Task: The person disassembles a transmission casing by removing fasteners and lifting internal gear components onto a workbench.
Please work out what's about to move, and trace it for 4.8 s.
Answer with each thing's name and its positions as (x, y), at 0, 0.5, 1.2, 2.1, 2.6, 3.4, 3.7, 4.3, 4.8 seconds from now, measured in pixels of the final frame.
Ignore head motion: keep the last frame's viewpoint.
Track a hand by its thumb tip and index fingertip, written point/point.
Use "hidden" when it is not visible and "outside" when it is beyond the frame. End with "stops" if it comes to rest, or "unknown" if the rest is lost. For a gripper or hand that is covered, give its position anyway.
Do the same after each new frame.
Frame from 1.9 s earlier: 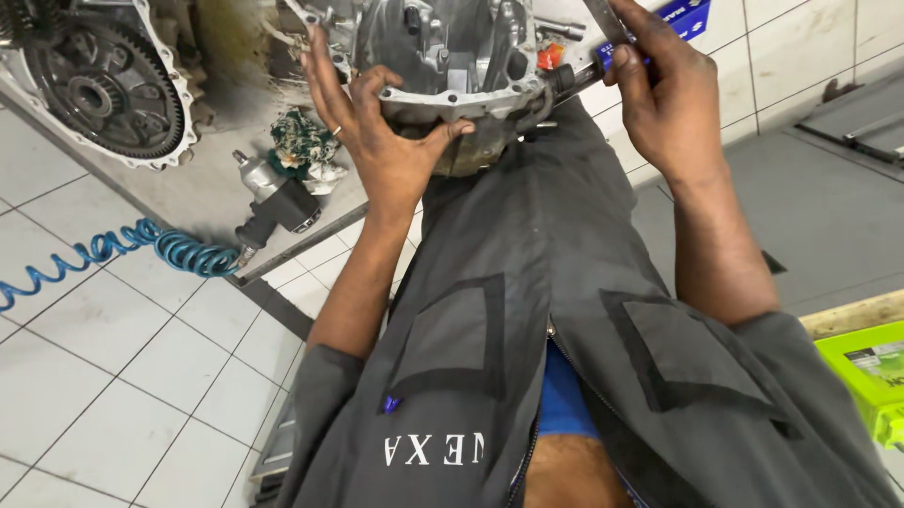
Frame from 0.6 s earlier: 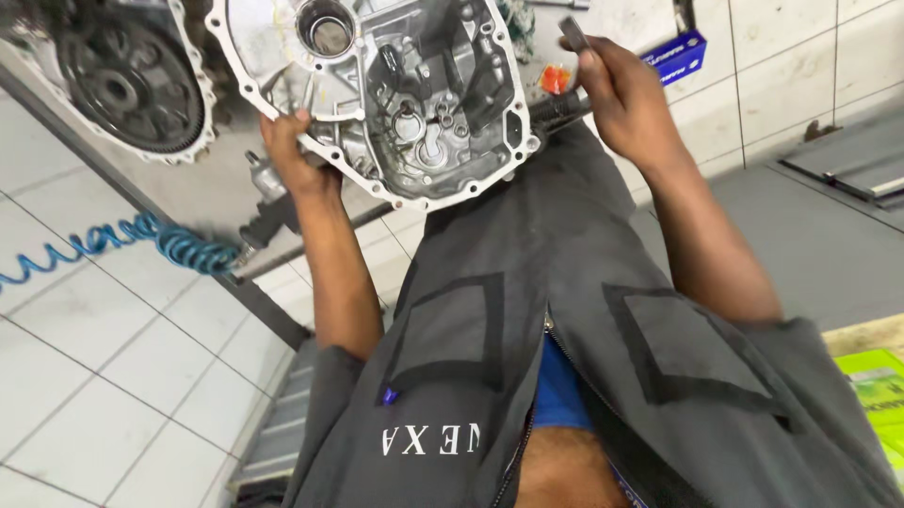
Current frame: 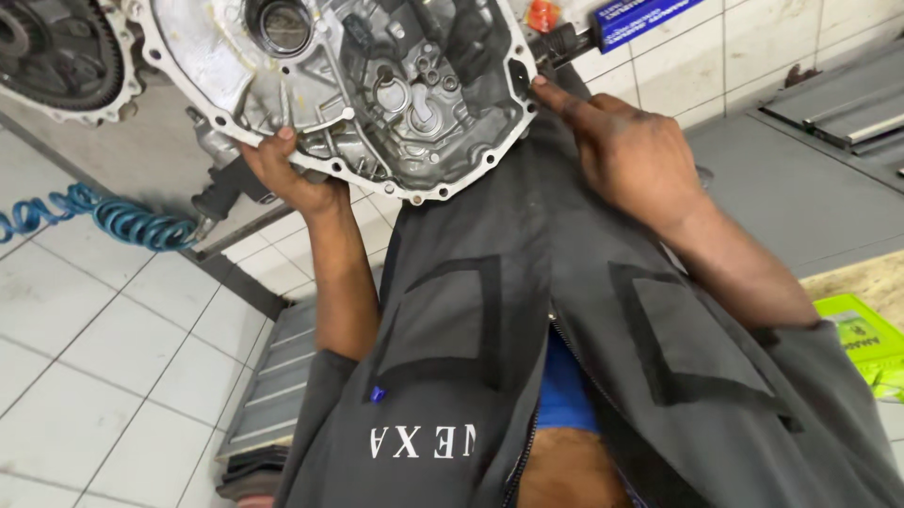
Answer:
aluminium transmission casing half: (353, 78) (360, 62) (369, 73) (394, 83) (378, 84) (380, 64) (373, 56) (375, 58) (376, 47)
flat metal scraper with black handle: (586, 106) (594, 144) (591, 169) (538, 134) (589, 42) (617, 139) (612, 142) (603, 148) (597, 152)
left hand: (286, 136)/(275, 119) (328, 139)/(324, 138) (372, 155)/(336, 142) (354, 150)/(300, 115) (354, 152)/(334, 125) (384, 147)/(339, 122) (373, 145)/(288, 112) (373, 148)/(327, 118) (385, 131)/(349, 118)
right hand: (586, 135)/(538, 85) (593, 145)/(551, 93) (571, 178)/(522, 134) (539, 172)/(535, 148) (583, 109)/(578, 64) (583, 171)/(540, 121) (598, 165)/(558, 111) (599, 160)/(567, 111) (591, 156)/(562, 122)

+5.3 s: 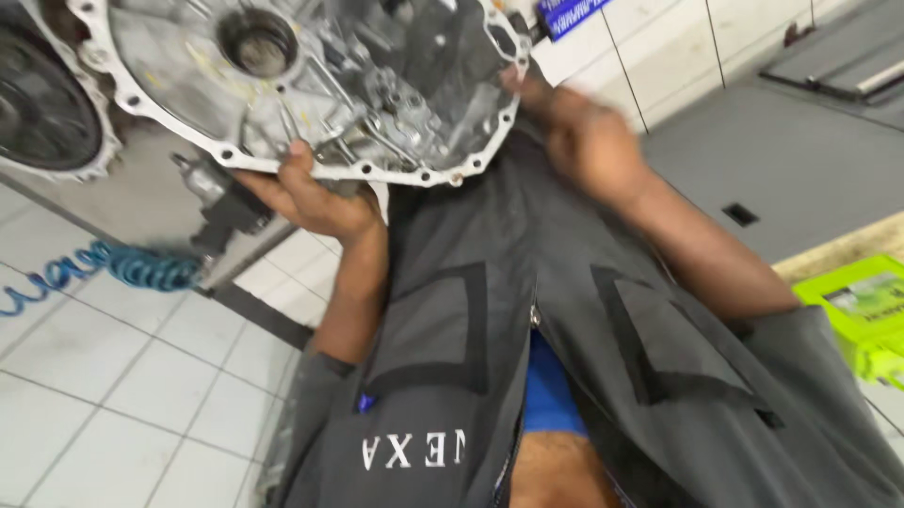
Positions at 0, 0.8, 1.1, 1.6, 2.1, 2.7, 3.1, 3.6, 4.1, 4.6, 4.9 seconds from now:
aluminium transmission casing half: (318, 71) (337, 77) (353, 69) (349, 61) (315, 44) (335, 42) (297, 40) (330, 62) (304, 88) (372, 98) (360, 105)
flat metal scraper with black handle: (558, 106) hidden hidden hidden hidden hidden hidden (561, 50) (539, 75) (489, 128) (504, 115)
left hand: (318, 147)/(292, 132) (337, 152)/(253, 130) (341, 137)/(258, 113) (344, 139)/(300, 107) (303, 144)/(244, 116) (360, 135)/(302, 107) (286, 138)/(218, 122) (159, 158)/(170, 97) (225, 178)/(227, 157) (325, 190)/(292, 159) (321, 194)/(282, 163)
right hand: (548, 147)/(510, 116) (546, 159)/(504, 121) (552, 172)/(512, 126) (565, 139)/(542, 110) (569, 124)/(560, 124) (549, 126)/(523, 100) (562, 106)/(543, 76) (558, 66)/(557, 24) (488, 7)/(507, 37) (495, 150)/(503, 103) (500, 153)/(521, 121)

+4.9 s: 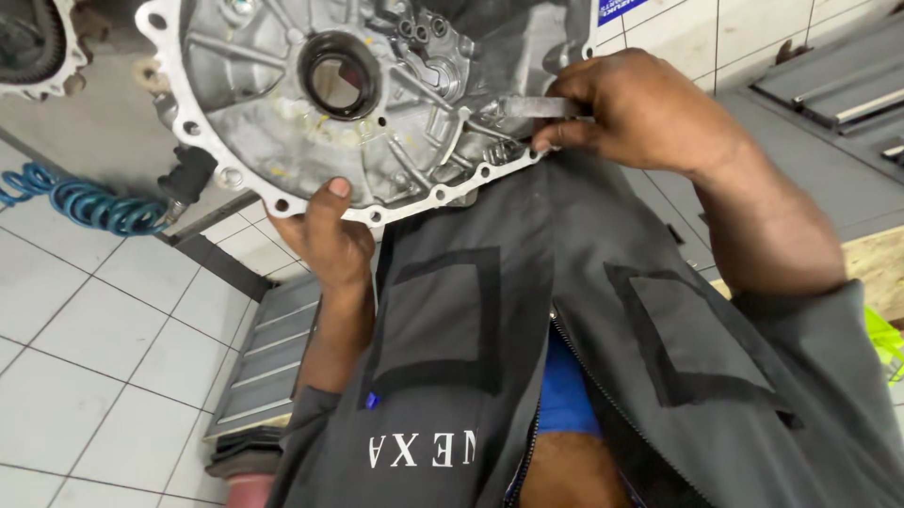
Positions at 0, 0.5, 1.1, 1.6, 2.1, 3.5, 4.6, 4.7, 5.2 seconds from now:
aluminium transmission casing half: (384, 85) (363, 91) (377, 86) (375, 92) (390, 88) (365, 73) (373, 72) (370, 72) (391, 52)
flat metal scraper with black handle: (551, 107) (813, 15) (579, 64) (659, 90) (745, 118) (610, 111) (747, 4) (689, 38) (633, 81)
left hand: (338, 187)/(292, 148) (278, 203)/(252, 146) (313, 210)/(270, 145) (315, 216)/(274, 152) (330, 223)/(301, 163) (306, 216)/(291, 178) (305, 209)/(294, 166) (307, 209)/(297, 171) (332, 195)/(315, 157)
right hand: (545, 151)/(569, 116) (753, 28)/(765, 18) (573, 115)/(560, 84) unknown

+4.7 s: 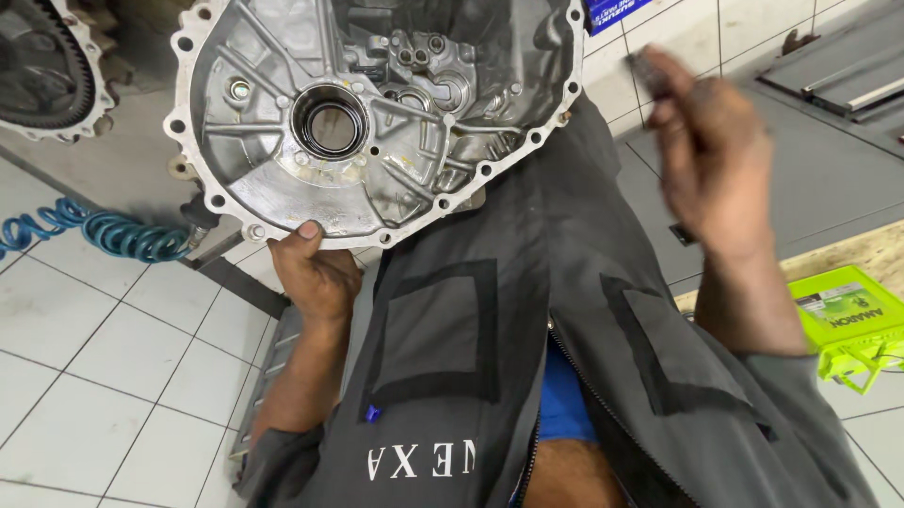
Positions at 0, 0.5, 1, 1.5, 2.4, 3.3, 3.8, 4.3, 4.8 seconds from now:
aluminium transmission casing half: (374, 104) (391, 89) (385, 101) (409, 97) (404, 99) (367, 65) (286, 26) (264, 24) (264, 24)
flat metal scraper with black handle: (658, 87) (600, 129) (594, 159) (589, 183) hidden (614, 96) outside outside outside
left hand: (311, 229)/(303, 194) (335, 217)/(321, 182) (343, 234)/(332, 205) (368, 230)/(346, 190) (369, 215)/(353, 178) (250, 126)/(263, 90) outside (79, 16)/outside (217, 125)/(213, 125)
right hand: (678, 106)/(673, 66) (592, 125)/(557, 72) (590, 164)/(565, 137) (579, 179)/(531, 127) (540, 228)/(491, 168) (632, 96)/(634, 41) outside outside outside

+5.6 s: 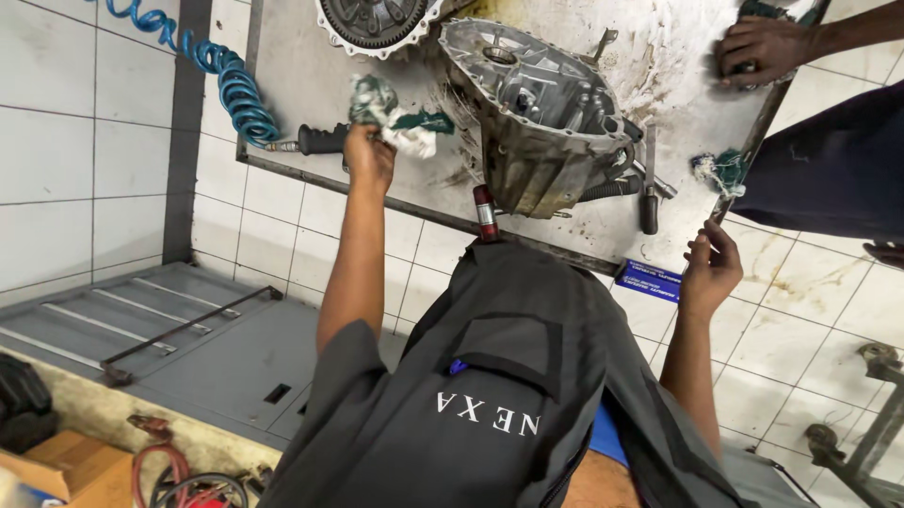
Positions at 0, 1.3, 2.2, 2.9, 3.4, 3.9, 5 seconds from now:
aluminium transmission casing half: (537, 116) (522, 137) (566, 81) (567, 85) (547, 113) hidden (572, 88)
green and white cleaning rag: (395, 119) (675, 233) (611, 185) (660, 128) (558, 66) (619, 90) (641, 66)
left hand: (374, 123)/(377, 110) (526, 134)/(483, 119) (520, 77)/(510, 29) (538, 14)/(518, 5) (512, 34)/(496, 37) unknown
right hand: (700, 236)/(706, 223) (659, 205)/(659, 185) (581, 159)/(575, 153) (643, 124)/(634, 107) (502, 94)/(493, 83) (575, 138)/(558, 133) (498, 93)/(494, 89)

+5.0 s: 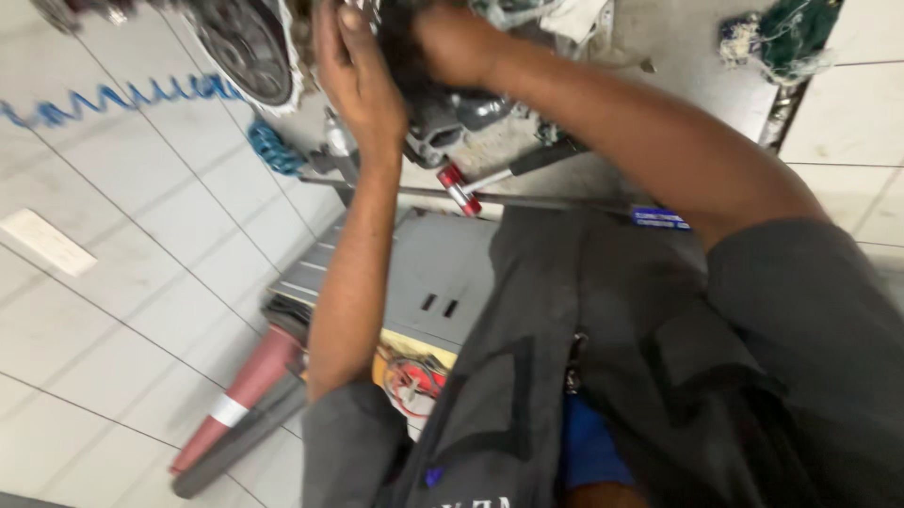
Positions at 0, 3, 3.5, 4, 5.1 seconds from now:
aluminium transmission casing half: (459, 78) hidden (431, 49) (394, 24) outside
green and white cleaning rag: (530, 20) hidden (555, 0) hidden outside

